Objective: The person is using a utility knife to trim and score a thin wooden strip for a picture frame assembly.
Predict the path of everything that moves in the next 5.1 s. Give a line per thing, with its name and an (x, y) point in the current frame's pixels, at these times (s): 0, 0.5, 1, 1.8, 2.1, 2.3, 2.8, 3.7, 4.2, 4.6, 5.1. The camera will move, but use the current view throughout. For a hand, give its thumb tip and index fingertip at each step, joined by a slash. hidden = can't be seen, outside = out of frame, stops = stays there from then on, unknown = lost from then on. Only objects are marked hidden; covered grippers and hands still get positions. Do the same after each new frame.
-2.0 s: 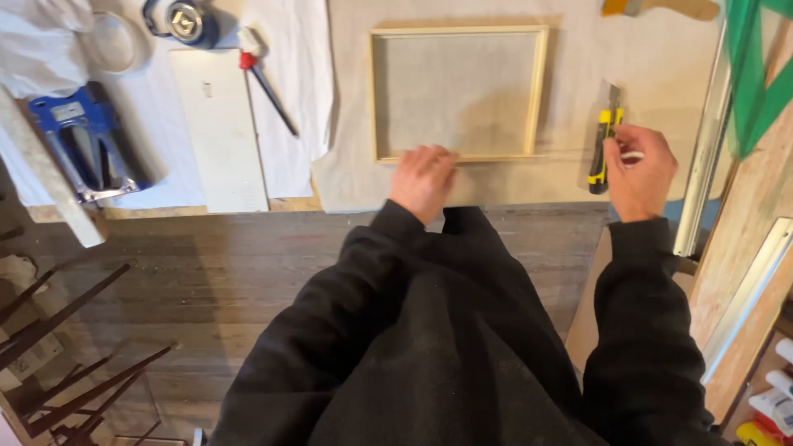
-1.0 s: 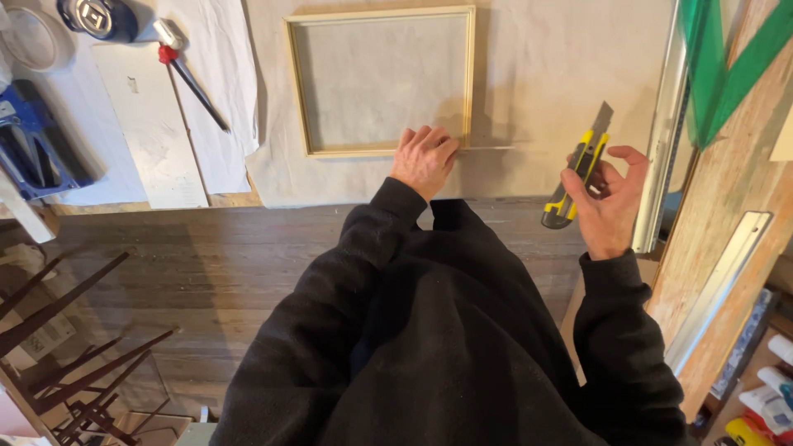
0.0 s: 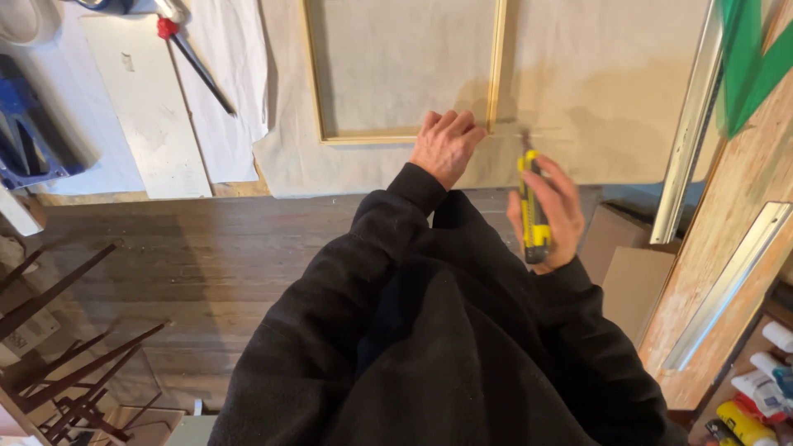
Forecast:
yellow and black utility knife: (533, 201) (502, 194) (498, 188) (498, 191) (496, 191) (497, 193) (579, 240) (487, 221) (488, 222) (482, 227) (478, 219)
long thin wooden strip: (440, 138) (436, 138) (435, 138) (437, 139) (436, 138) (436, 138) (434, 148) (437, 171) stops
left hand: (474, 130)/(480, 136) (479, 131)/(485, 135) (476, 132)/(484, 134) (474, 135)/(484, 136) (475, 135)/(480, 136) (476, 134)/(480, 136) (479, 152)/(488, 146) (466, 179)/(476, 177) (464, 181)/(474, 178) (460, 181)/(470, 176) (457, 179)/(470, 176)
right hand: (513, 191)/(523, 169) (487, 184)/(489, 165) (484, 179)/(484, 158) (482, 182)/(485, 161) (482, 184)/(485, 164) (481, 185)/(485, 164) (649, 319)/(590, 221) (481, 233)/(494, 207) (479, 233)/(494, 209) (472, 234)/(486, 214) (469, 231)/(485, 210)

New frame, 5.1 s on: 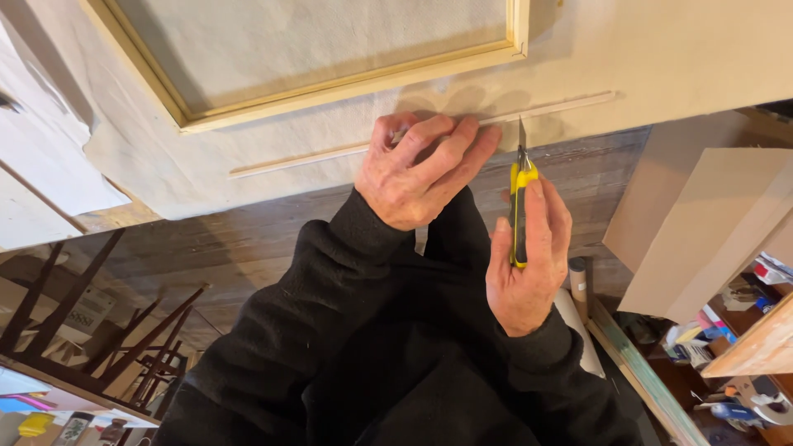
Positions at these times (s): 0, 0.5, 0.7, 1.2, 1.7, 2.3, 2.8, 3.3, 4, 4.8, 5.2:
yellow and black utility knife: (520, 198) (520, 195) (518, 197) (513, 192) (511, 192) (511, 186) (510, 186) (510, 177) (515, 167) stops
long thin wooden strip: (424, 134) (420, 138) (419, 138) (420, 142) (420, 142) (419, 142) (421, 153) (426, 179) stops
left hand: (473, 146)/(498, 130) (467, 145)/(490, 129) (468, 141)/(490, 132) (469, 149)/(498, 133) (467, 154)/(505, 129) (474, 146)/(500, 132) (485, 158)/(503, 141) (499, 177)/(512, 165) (497, 176)/(507, 171) stops
right hand: (505, 221)/(533, 184) (500, 218)/(531, 183) (501, 218)/(530, 186) (498, 214)/(526, 179) (496, 213)/(523, 179) (494, 214)/(524, 166) (502, 222)/(523, 175) (504, 218)/(522, 172) (507, 208)/(528, 166) (504, 207)/(522, 163) (504, 203)/(522, 159)

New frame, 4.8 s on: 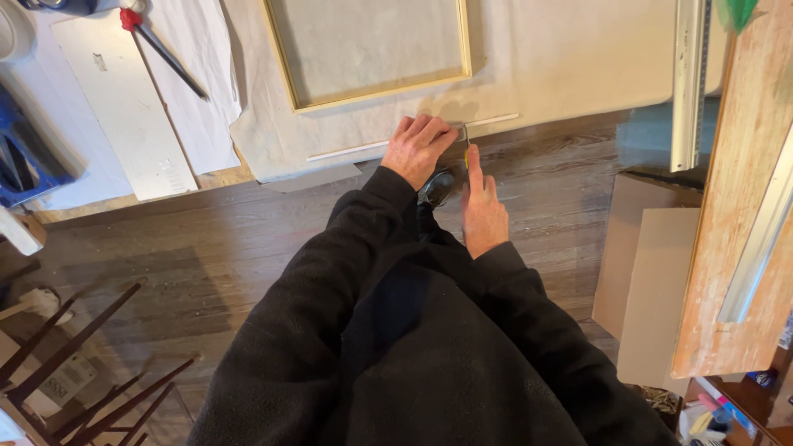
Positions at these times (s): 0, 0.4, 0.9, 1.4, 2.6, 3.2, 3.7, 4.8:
yellow and black utility knife: (467, 159) (466, 160) (465, 162) (466, 164) (490, 127) (304, 267) (227, 278) (158, 329)
long thin wooden strip: (413, 138) (413, 140) (410, 140) (412, 142) (379, 148) (283, 292) (217, 337) (124, 372)
short thin wooden strip piece: hidden hidden hidden hidden hidden (275, 285) (168, 428) hidden
left hand: (450, 131)/(455, 133) (448, 132)/(455, 136) (444, 131)/(450, 139) (448, 132)/(453, 139) (443, 139)/(441, 139) (277, 299)/(270, 290) outside (92, 393)/(89, 382)
right hand: (465, 192)/(471, 152) (465, 192)/(471, 153) (465, 193)/(469, 153) (463, 194)/(473, 154) (468, 149)/(486, 126) (294, 302)/(295, 280) (237, 300)/(232, 284) (167, 357)/(164, 339)

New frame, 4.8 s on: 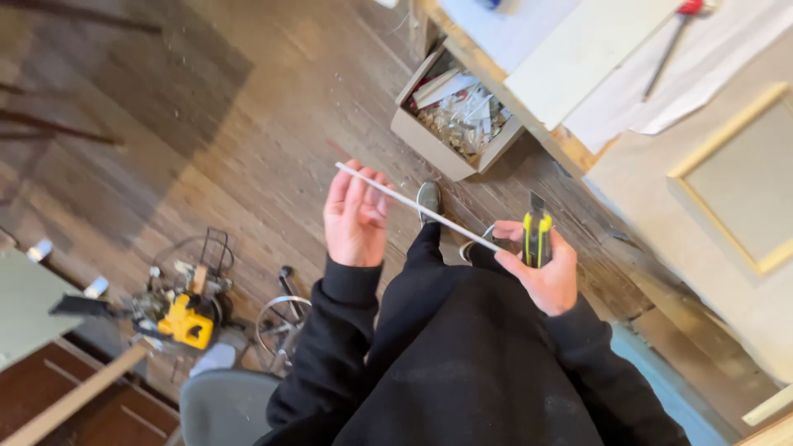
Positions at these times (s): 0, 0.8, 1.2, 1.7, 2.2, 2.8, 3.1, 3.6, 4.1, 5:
yellow and black utility knife: (537, 235) outside outside outside outside outside outside outside outside outside
long thin wooden strip: (421, 208) (623, 351) outside outside outside outside outside outside outside outside
left hand: (356, 181)/(350, 162) (488, 279)/(490, 250) outside outside outside outside outside outside outside outside
right hand: (492, 252)/(511, 239) (731, 435)/outside outside outside outside outside outside outside outside outside

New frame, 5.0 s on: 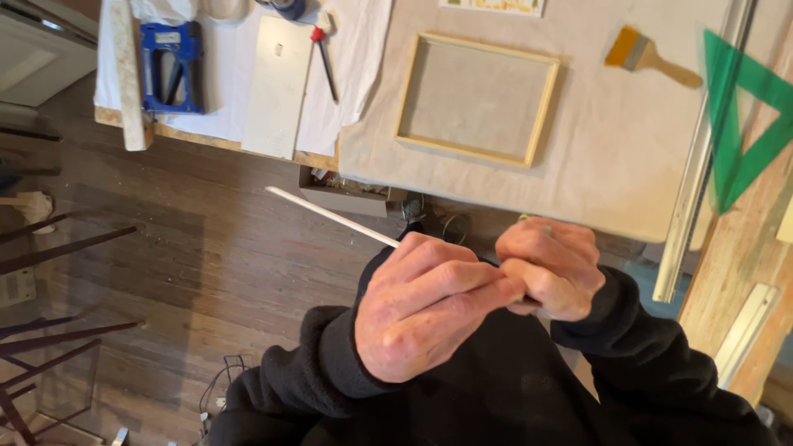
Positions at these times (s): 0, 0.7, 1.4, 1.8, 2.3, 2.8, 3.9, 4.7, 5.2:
yellow and black utility knife: (528, 260) (570, 231) (510, 209) (506, 209) (503, 207) (504, 206) (502, 209) (502, 206) (510, 207)
long thin wooden strip: (394, 244) (476, 175) (445, 171) stops
left hand: (506, 296)/(518, 282) (526, 197)/(535, 191) (490, 184)/(502, 180) stops
right hand: (485, 274)/(506, 270) (556, 209)/(547, 223) (505, 207)/(516, 187) (500, 206)/(512, 191) (500, 204)/(508, 188) (500, 203)/(508, 188) (500, 205)/(507, 189) (499, 204)/(505, 187) (506, 204)/(517, 189)

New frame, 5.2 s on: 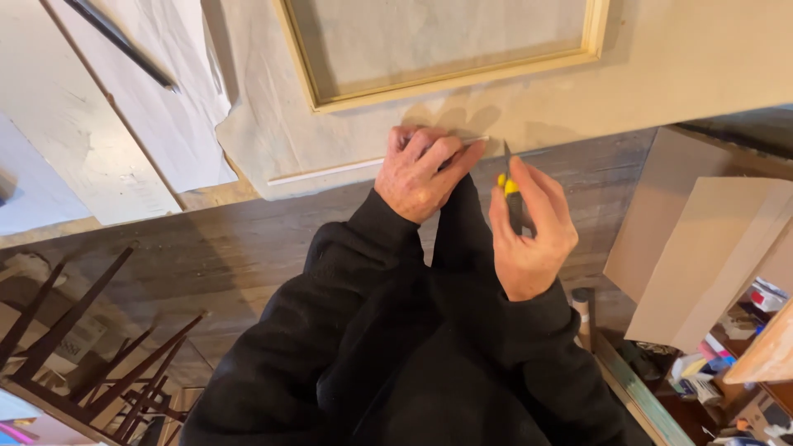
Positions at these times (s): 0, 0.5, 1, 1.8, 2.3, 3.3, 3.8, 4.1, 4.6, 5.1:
yellow and black utility knife: (511, 192) (495, 183) (492, 184) (493, 192) (497, 185) (491, 185) (495, 189) (494, 189) (497, 188) (498, 203)
right hand: (501, 181)/(515, 156) (484, 173)/(496, 154) (485, 172)/(491, 153) (485, 183)/(495, 161) (485, 177)/(498, 154) (485, 173)/(494, 152) (487, 176)/(496, 154) (485, 177)/(492, 155) (491, 180)/(499, 155) (487, 188)/(507, 156)

